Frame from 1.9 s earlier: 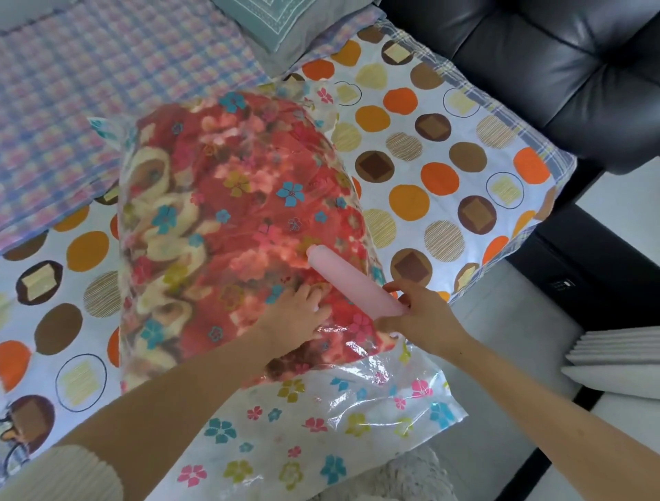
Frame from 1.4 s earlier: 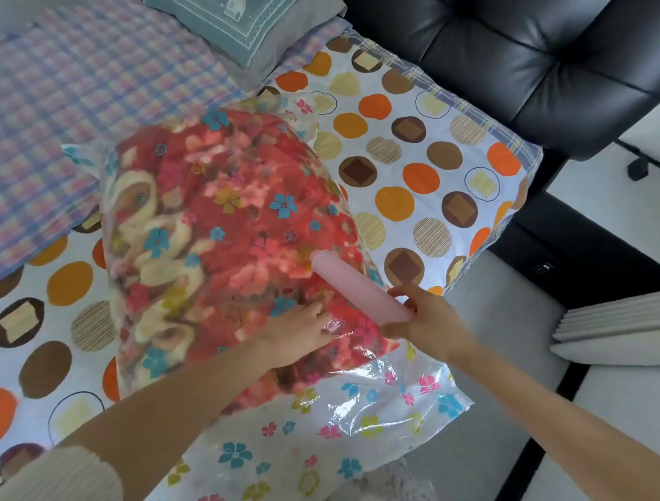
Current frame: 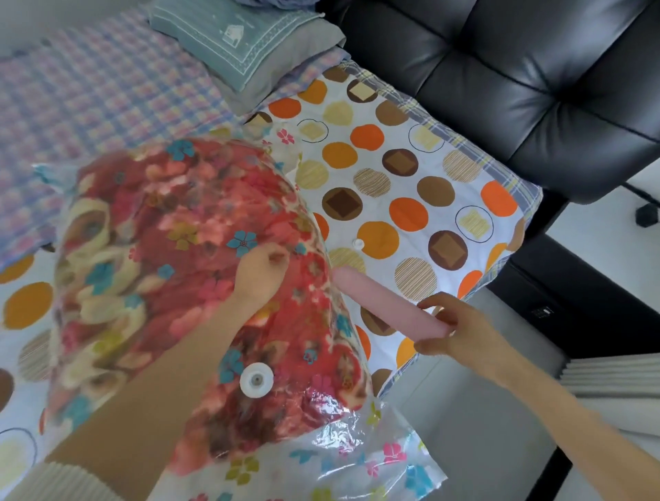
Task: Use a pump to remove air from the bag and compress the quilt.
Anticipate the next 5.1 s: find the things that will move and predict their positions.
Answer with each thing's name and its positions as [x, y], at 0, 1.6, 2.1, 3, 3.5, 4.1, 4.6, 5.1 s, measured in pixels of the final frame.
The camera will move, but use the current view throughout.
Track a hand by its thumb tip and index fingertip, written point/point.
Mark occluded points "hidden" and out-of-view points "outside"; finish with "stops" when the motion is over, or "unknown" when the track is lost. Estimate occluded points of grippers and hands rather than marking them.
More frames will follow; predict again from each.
pink hand pump: [390, 305] [266, 387] [230, 386] [234, 388] [212, 394] [211, 395] [219, 390] [190, 403]
left hand: [282, 259]/[286, 258] [271, 431]/[252, 373] [251, 413]/[251, 366] [261, 406]/[258, 360] [253, 399]/[247, 357] [251, 403]/[250, 355] [252, 403]/[250, 357] [251, 402]/[249, 350]
right hand: [417, 352]/[415, 314] [228, 390]/[259, 380] [210, 408]/[219, 364] [269, 398]/[222, 353] [202, 360]/[207, 346] [206, 376]/[199, 363] [229, 373]/[220, 361] [159, 315]/[159, 299]

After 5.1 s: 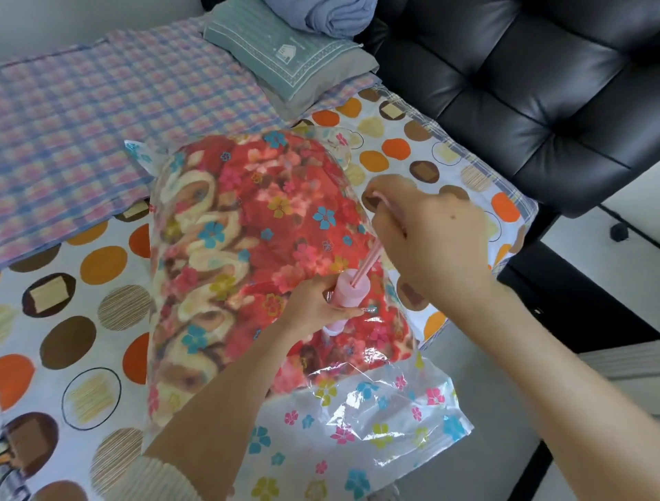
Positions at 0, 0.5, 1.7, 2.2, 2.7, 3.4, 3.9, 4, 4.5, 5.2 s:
pink hand pump: [348, 295] [352, 298] [347, 303] [344, 305] [349, 302] [347, 304] [353, 301] [352, 302] [346, 309] [347, 301]
left hand: [367, 313]/[356, 283] [363, 315]/[353, 289] [359, 318]/[351, 295] [358, 320]/[350, 299] [362, 317]/[353, 291] [359, 320]/[351, 300] [363, 320]/[353, 290] [360, 321]/[351, 298] [358, 327]/[354, 301] [359, 321]/[353, 294]
right hand: [391, 207]/[379, 203] [376, 253]/[370, 234] [367, 279]/[359, 273] [361, 289]/[360, 273] [381, 242]/[374, 234] [369, 276]/[366, 268] [404, 223]/[388, 217] [383, 269]/[371, 263] [370, 291]/[367, 283] [368, 273]/[358, 266]

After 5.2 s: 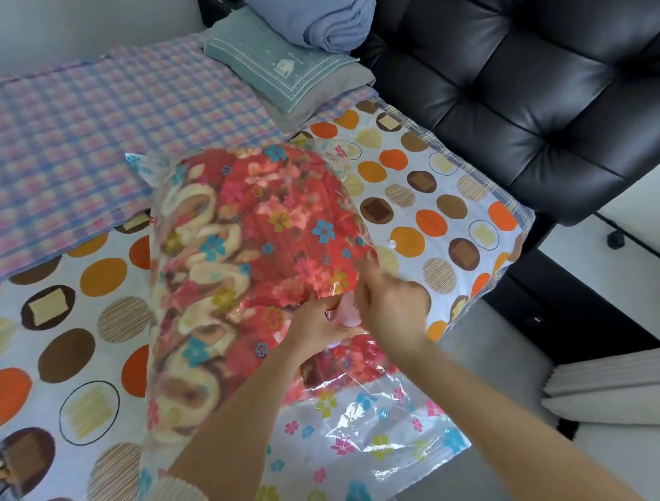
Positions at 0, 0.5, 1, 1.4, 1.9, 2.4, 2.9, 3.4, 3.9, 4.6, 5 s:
right hand: [367, 284]/[357, 277] [370, 303]/[370, 287] [395, 247]/[386, 245] [399, 245]/[388, 242] [386, 275]/[373, 261] [361, 304]/[361, 285] [374, 281]/[374, 278] [402, 234]/[393, 228] [376, 296]/[368, 286] [399, 254]/[385, 250] [394, 245]/[386, 243]

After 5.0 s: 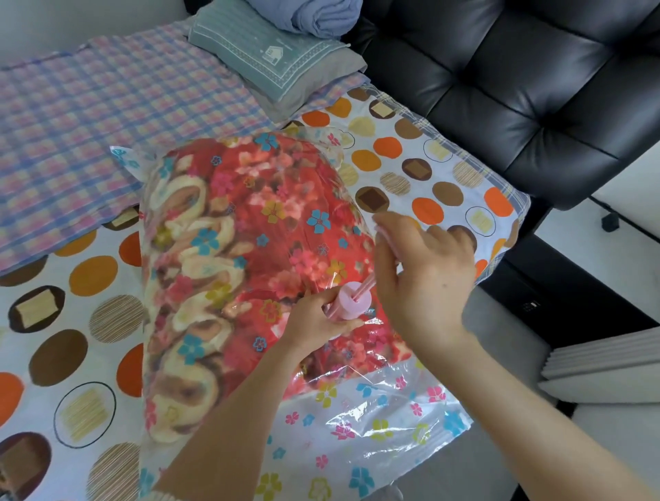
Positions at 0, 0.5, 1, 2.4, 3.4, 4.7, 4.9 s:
pink hand pump: [351, 302] [357, 297] [351, 299] [346, 307] [356, 299] [339, 324] [353, 313]
left hand: [359, 321]/[352, 298] [372, 315]/[363, 285] [365, 319]/[359, 283] [371, 323]/[356, 288] [366, 317]/[357, 288] [361, 332]/[352, 297] [369, 321]/[351, 289]
right hand: [395, 229]/[387, 228] [381, 259]/[383, 252] [387, 217]/[381, 212] [354, 294]/[348, 256] [397, 223]/[388, 209] [358, 305]/[353, 288] [387, 221]/[389, 205]

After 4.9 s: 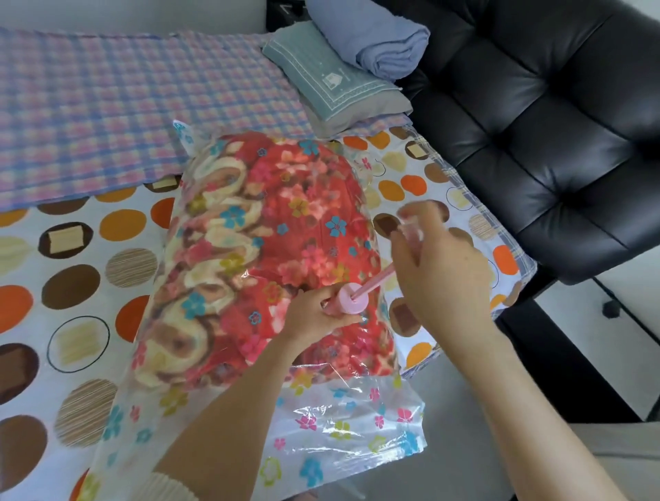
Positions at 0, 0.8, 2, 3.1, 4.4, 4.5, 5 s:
pink hand pump: [350, 301] [346, 297] [345, 302] [347, 303] [346, 295] [346, 296] [336, 309]
left hand: [360, 319]/[352, 288] [361, 317]/[347, 293] [345, 322]/[339, 301] [353, 322]/[347, 299] [350, 316]/[345, 292] [349, 315]/[345, 293] [349, 325]/[343, 304]
right hand: [399, 220]/[404, 209] [385, 232]/[384, 229] [378, 260]/[375, 257] [365, 267]/[361, 271] [403, 211]/[401, 208] [391, 247]/[388, 246] [352, 303]/[355, 286]

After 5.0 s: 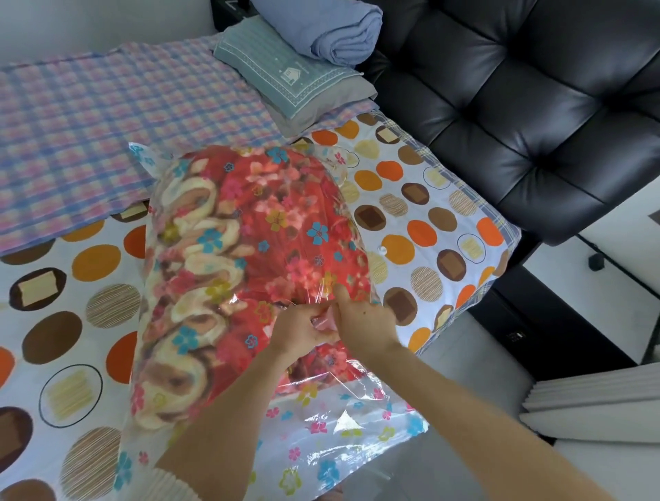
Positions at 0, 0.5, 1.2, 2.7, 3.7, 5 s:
pink hand pump: [327, 320] [336, 308] [329, 311] [327, 312] [336, 307] [339, 305]
left hand: [343, 333]/[334, 312] [345, 323]/[335, 299] [342, 325]/[335, 298] [342, 327]/[336, 300] [344, 321]/[334, 305] [346, 322]/[335, 299]
right hand: [342, 313]/[342, 295] [361, 253]/[364, 251] [343, 283]/[345, 278] [348, 287]/[345, 279] [377, 235]/[371, 231] [367, 249]/[369, 247]

